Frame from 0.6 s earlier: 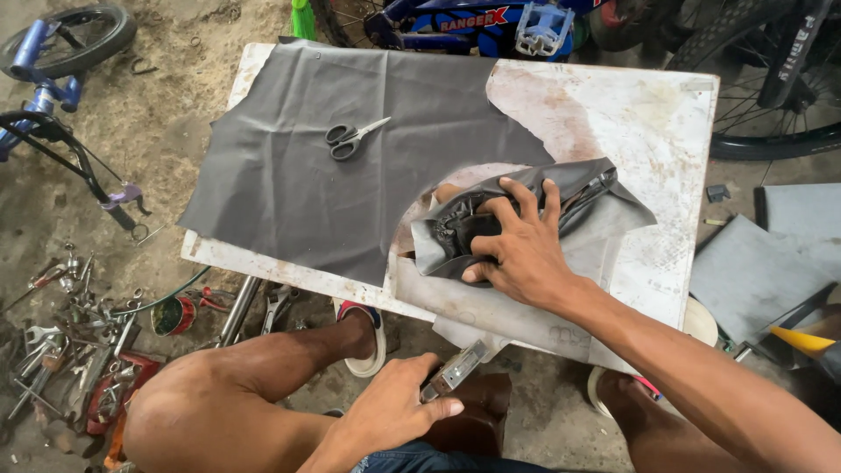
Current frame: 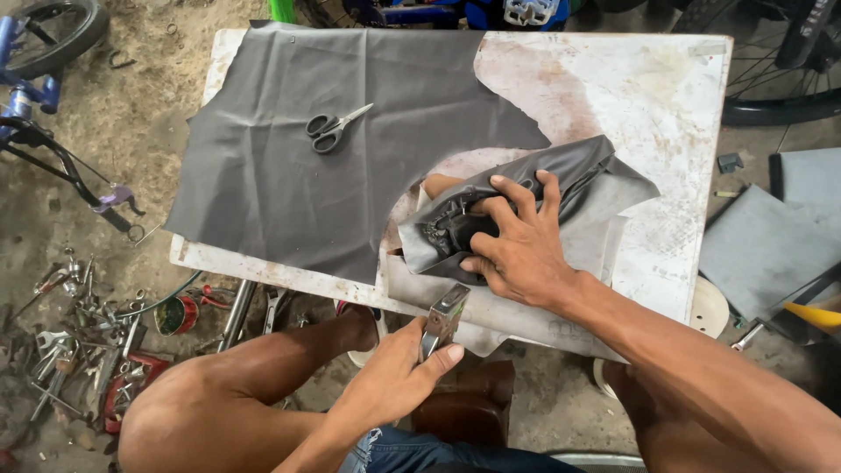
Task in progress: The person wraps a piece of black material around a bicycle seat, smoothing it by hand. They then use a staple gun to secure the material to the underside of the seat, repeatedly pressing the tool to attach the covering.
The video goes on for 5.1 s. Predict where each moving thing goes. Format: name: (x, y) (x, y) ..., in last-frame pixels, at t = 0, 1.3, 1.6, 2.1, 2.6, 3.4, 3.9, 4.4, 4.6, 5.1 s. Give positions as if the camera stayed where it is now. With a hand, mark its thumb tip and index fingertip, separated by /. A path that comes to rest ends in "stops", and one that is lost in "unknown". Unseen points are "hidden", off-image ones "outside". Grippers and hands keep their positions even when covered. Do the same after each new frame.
metal staple gun: (440, 323) (447, 297) (448, 302) (442, 305) (431, 329) (285, 276) (425, 367) (451, 340) stops
bicycle seat with black cover: (502, 214) (528, 211) (524, 216) (526, 224) (507, 234) (505, 229) (500, 228) (528, 214) (530, 198) (528, 207)
left hand: (458, 347)/(439, 342) (473, 313)/(432, 336) (476, 313)/(439, 332) (463, 317)/(438, 315) (449, 358)/(436, 344) (309, 308)/(297, 291) (430, 407)/(409, 394) (464, 377)/(436, 362) (465, 378)/(445, 359) (470, 376)/(451, 364)
right hand: (464, 266)/(484, 257) (483, 252)/(475, 241) (465, 268)/(463, 246) (468, 264)/(464, 243) (497, 252)/(486, 239) (476, 299)/(477, 258) (478, 292)/(486, 251) (508, 225)/(521, 215) (517, 194)/(531, 174) (551, 198)/(555, 156)

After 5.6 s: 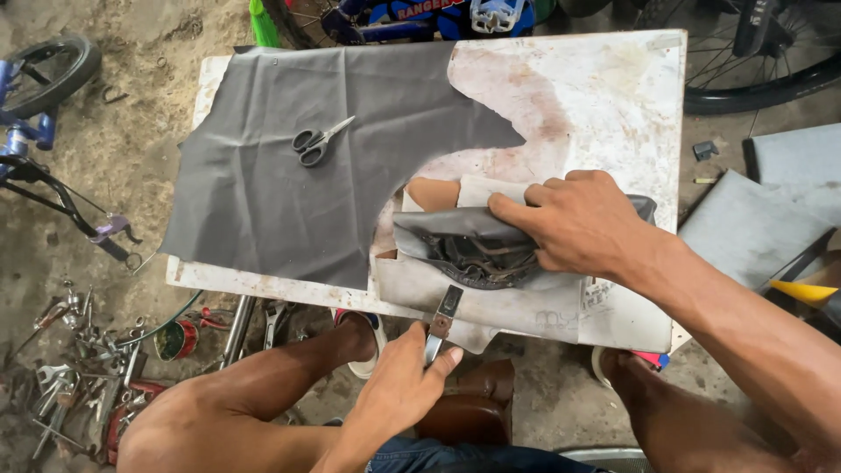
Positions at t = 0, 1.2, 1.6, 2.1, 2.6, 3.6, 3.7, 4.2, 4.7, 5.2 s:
metal staple gun: (440, 327) (425, 273) (427, 275) (431, 273) (435, 271) (445, 274) (446, 273) (431, 276) (308, 235) (239, 273)
bicycle seat with black cover: (499, 240) (520, 231) (517, 232) (513, 232) (514, 235) (528, 240) (529, 239) (526, 238) (511, 220) (499, 245)
left hand: (454, 352)/(432, 345) (439, 297)/(415, 287) (447, 293)/(413, 291) (459, 292)/(430, 284) (462, 287)/(425, 282) (462, 292)/(435, 283) (462, 290)/(437, 283) (459, 313)/(435, 291) (333, 276)/(289, 241) (310, 246)/(280, 201)
right hand: (547, 233)/(503, 202) (553, 237)/(527, 190) (551, 242)/(524, 194) (549, 245)/(518, 197) (551, 245)/(514, 197) (548, 260)/(515, 204) (550, 260)/(518, 205) (538, 249)/(515, 191) (552, 211)/(517, 163) (518, 239)/(503, 190)

